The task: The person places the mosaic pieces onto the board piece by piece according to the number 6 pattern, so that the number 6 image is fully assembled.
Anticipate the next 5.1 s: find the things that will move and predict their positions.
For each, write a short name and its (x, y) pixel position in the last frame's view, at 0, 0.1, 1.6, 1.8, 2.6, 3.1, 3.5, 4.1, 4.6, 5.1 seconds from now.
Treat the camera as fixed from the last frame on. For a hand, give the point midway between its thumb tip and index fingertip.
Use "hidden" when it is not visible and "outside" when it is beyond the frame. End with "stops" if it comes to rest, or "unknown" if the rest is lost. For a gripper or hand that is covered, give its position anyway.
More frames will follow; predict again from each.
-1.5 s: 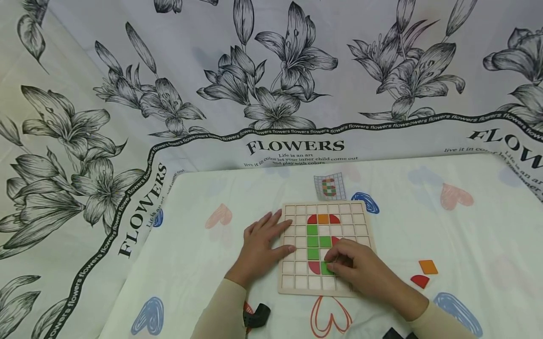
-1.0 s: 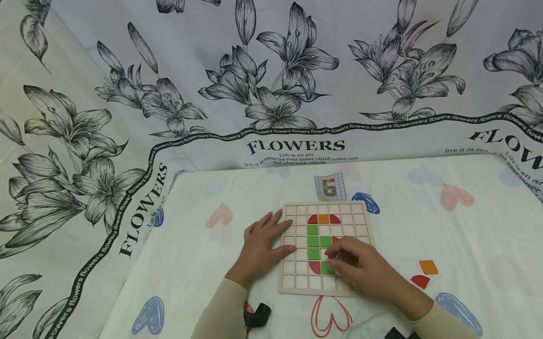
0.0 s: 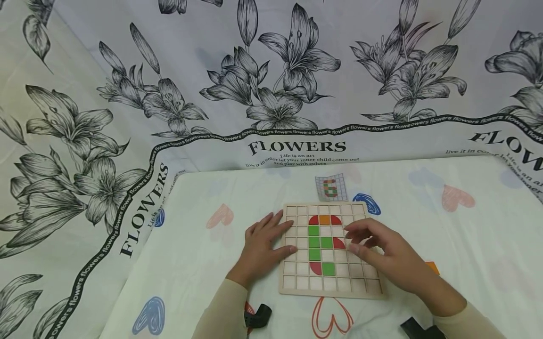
orange square mosaic tile: (432, 267) (432, 267) (432, 267) (432, 267) (431, 268) (434, 260) (426, 255) (413, 254) (398, 250) (381, 248)
right hand: (344, 239) (348, 236) (412, 241) (416, 246) (421, 269) (424, 264) (420, 258) (406, 254) (391, 249) (374, 246)

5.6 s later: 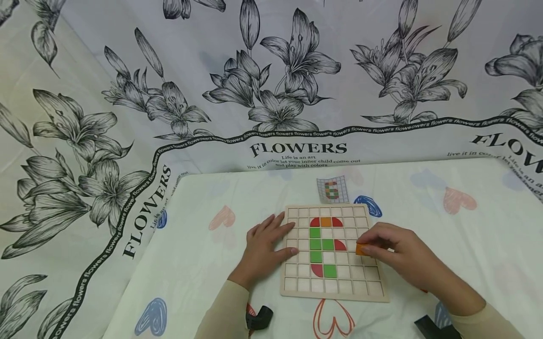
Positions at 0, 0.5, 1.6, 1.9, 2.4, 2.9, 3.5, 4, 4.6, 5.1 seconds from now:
orange square mosaic tile: (362, 250) (345, 250) (341, 257) stops
right hand: (355, 248) (339, 249) (336, 255) (335, 255) (338, 243) (347, 232) (356, 224) (376, 226) (404, 238) (409, 255)

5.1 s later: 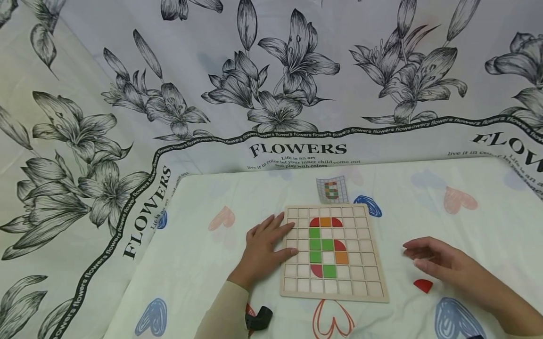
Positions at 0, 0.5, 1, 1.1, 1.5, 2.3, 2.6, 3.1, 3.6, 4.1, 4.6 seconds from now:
red quarter-circle mosaic tile: (423, 285) (423, 285) (423, 275) (424, 271) (425, 273) (412, 268) (406, 268) (392, 268) (367, 268) (349, 267) (340, 273)
right hand: (409, 255) (411, 278) (417, 278) (416, 275) (418, 268) (409, 267) (404, 267) (389, 267) (363, 268) (344, 266) (335, 271)

